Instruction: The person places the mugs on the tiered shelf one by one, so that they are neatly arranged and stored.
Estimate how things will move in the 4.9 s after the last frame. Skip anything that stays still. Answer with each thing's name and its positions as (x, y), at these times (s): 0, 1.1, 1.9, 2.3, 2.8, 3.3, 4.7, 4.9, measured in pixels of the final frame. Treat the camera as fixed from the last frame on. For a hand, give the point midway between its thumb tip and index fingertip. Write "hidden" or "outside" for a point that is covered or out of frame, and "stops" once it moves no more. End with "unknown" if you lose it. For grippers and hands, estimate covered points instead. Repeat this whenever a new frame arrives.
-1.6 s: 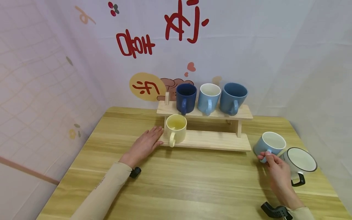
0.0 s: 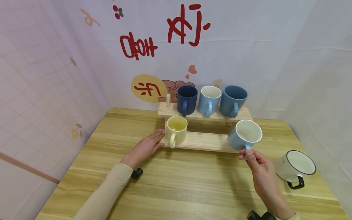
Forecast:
light blue mug with white interior: (245, 136) (215, 134) (203, 133) (200, 132) stops
right hand: (245, 153) (214, 150) (201, 146) (197, 144) (195, 143) (195, 142) (238, 150) (254, 150)

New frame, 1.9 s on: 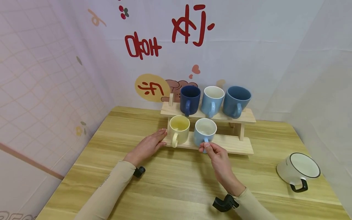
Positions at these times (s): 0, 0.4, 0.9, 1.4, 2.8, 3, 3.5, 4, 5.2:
right hand: (203, 146) (199, 144) (198, 143) (197, 142) (241, 150) (257, 151) (293, 159) (324, 175) (300, 185)

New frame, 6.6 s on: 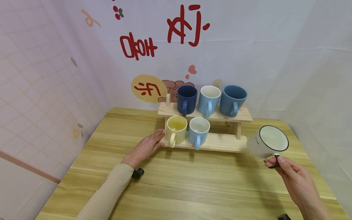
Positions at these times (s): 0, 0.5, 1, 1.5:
white mug with black rim and handle: (268, 143) (243, 138) (227, 135) (223, 134)
right hand: (278, 163) (248, 155) (229, 149) (223, 145)

